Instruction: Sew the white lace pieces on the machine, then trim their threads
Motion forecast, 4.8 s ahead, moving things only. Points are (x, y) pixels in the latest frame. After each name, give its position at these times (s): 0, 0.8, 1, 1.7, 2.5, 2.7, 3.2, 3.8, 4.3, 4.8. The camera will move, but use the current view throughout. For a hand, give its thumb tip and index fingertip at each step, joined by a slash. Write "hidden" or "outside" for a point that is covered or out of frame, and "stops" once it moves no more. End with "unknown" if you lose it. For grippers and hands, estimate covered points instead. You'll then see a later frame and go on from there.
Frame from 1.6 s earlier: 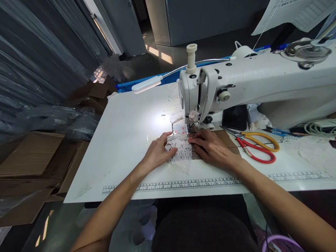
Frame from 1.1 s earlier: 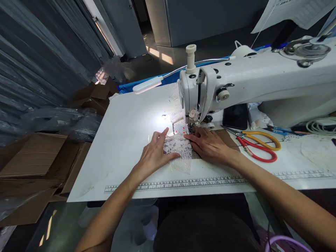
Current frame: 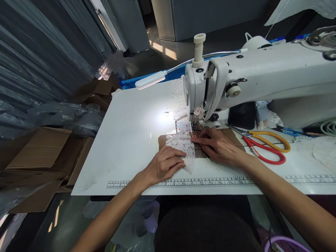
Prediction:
white lace piece: (182, 149) (182, 148) (181, 149) (187, 150) (187, 145) (188, 146) (189, 145) (189, 140) (184, 137) (187, 137)
left hand: (185, 165)/(185, 164) (186, 167)/(186, 163) (187, 162)/(186, 149) (192, 147)/(192, 136) (192, 141)/(193, 132) (192, 141)/(192, 132) (192, 142)/(193, 136) (193, 137)/(192, 129) (184, 115)/(186, 113) (191, 148)/(189, 148)
right hand: (202, 145)/(191, 140) (203, 153)/(192, 151) (203, 153)/(191, 151) (202, 149)/(192, 147) (203, 146)/(192, 141) (203, 147)/(192, 140) (203, 146)/(193, 139) (201, 139)/(193, 133) (209, 146)/(199, 134) (218, 151)/(208, 144)

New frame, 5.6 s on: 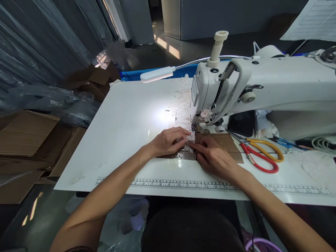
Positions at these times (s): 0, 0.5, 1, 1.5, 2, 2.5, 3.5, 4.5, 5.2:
white lace piece: (186, 139) (188, 140) (187, 139) (188, 137) (187, 137) (185, 132) (182, 123) (180, 119) (179, 123)
left hand: (188, 141)/(189, 142) (189, 146)/(189, 147) (189, 148)/(189, 149) (189, 149)/(189, 151) (186, 157)/(188, 152) (187, 156)/(190, 147) (190, 152)/(192, 136) (192, 149)/(192, 128) (187, 134)/(176, 134)
right hand: (200, 151)/(190, 144) (203, 153)/(192, 150) (202, 143)/(193, 137) (203, 144)/(193, 143) (201, 145)/(192, 142) (200, 142)/(193, 137) (201, 142)/(193, 135) (210, 143)/(204, 135) (275, 147)/(264, 138)

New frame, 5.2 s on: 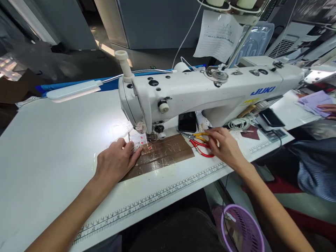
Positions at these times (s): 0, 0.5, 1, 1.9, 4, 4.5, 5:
blue and black thread snips: (217, 132) (218, 133) (218, 137) (154, 149) hidden hidden (190, 180)
white lace piece: (131, 139) (127, 136) (126, 136) (119, 141) hidden hidden hidden
left hand: (142, 149)/(132, 152) (137, 147)/(134, 151) (134, 147)/(132, 153) (134, 156)/(133, 160) unknown
right hand: (210, 138)/(203, 133) (215, 134)/(217, 137) (213, 143)/(215, 138) (148, 156)/(154, 151) unknown

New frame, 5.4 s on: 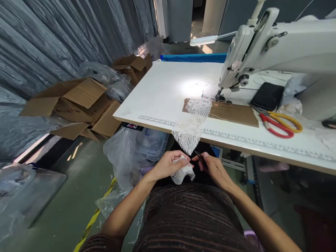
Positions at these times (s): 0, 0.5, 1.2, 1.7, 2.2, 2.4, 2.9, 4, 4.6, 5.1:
blue and black thread snips: (201, 158) (193, 159) (203, 150) (192, 184) (188, 152) (188, 150) (187, 149) (186, 159) (199, 156) (224, 172)
white lace piece: (182, 172) (182, 167) (176, 166) hidden hidden hidden hidden hidden hidden hidden
white lace piece: (187, 134) (187, 134) (187, 134) (177, 162) (178, 160) (178, 159) (177, 158) (176, 165) (175, 164) (176, 158)
white lace piece: (199, 107) (199, 107) (199, 107) (199, 107) (199, 107) (199, 107) (199, 107) (199, 107) (184, 134) (194, 144)
left hand: (193, 163)/(190, 163) (190, 158)/(191, 162) (179, 153)/(179, 149) (172, 146)/(187, 147) (186, 153)/(186, 155) (186, 152)/(186, 155) (185, 151)/(185, 154) (183, 159)/(184, 163) (176, 153)/(183, 146) (214, 151)/(207, 151)
right hand: (203, 153)/(196, 168) (192, 156)/(191, 166) (194, 148)/(194, 144) (183, 186)/(181, 190) (189, 150)/(189, 162) (188, 148)/(187, 158) (188, 147)/(188, 157) (187, 158)/(186, 164) (186, 154)/(186, 159) (231, 167)/(212, 167)

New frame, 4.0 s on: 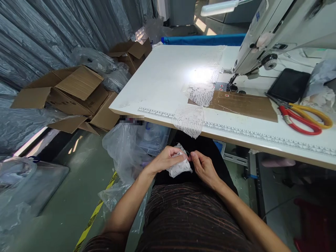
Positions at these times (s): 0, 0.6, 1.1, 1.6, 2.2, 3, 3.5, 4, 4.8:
blue and black thread snips: (190, 157) (206, 154) (234, 172) (230, 163) (234, 153) (199, 157) (194, 153) (212, 152) (197, 179)
white lace piece: (180, 163) (179, 164) (189, 158) (188, 159) (187, 160) hidden hidden hidden hidden
white lace piece: (190, 120) (190, 129) (210, 142) (211, 145) (211, 148) (186, 163) (180, 162) (179, 163) hidden
white lace piece: (201, 94) (201, 94) (201, 94) (201, 94) (201, 94) (201, 94) (201, 94) (201, 94) (179, 166)
left hand: (188, 157)/(188, 161) (180, 151)/(187, 142) (225, 150)/(215, 149) unknown
right hand: (192, 155)/(190, 162) (192, 152)/(191, 157) (244, 168)/(220, 166) (235, 165)/(222, 173) (225, 151)/(220, 148) (204, 154)/(198, 166) (196, 152)/(196, 162) (201, 149)/(200, 150) (187, 179)/(190, 183)

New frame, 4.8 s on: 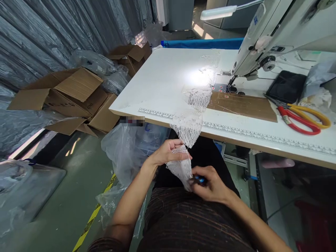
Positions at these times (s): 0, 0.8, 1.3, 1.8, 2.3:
blue and black thread snips: (198, 180) (190, 152) (205, 153) (197, 179) (195, 150)
white lace piece: (188, 127) (188, 127) (188, 127) (180, 154) (181, 161)
left hand: (189, 158)/(191, 151) (189, 154)/(187, 157) (183, 155)/(183, 145) (168, 145)/(190, 143) (192, 151)/(191, 152)
right hand: (189, 180)/(191, 184) (190, 151)/(190, 159) (194, 150)/(195, 147) (187, 179)/(184, 183) (197, 148)/(193, 157)

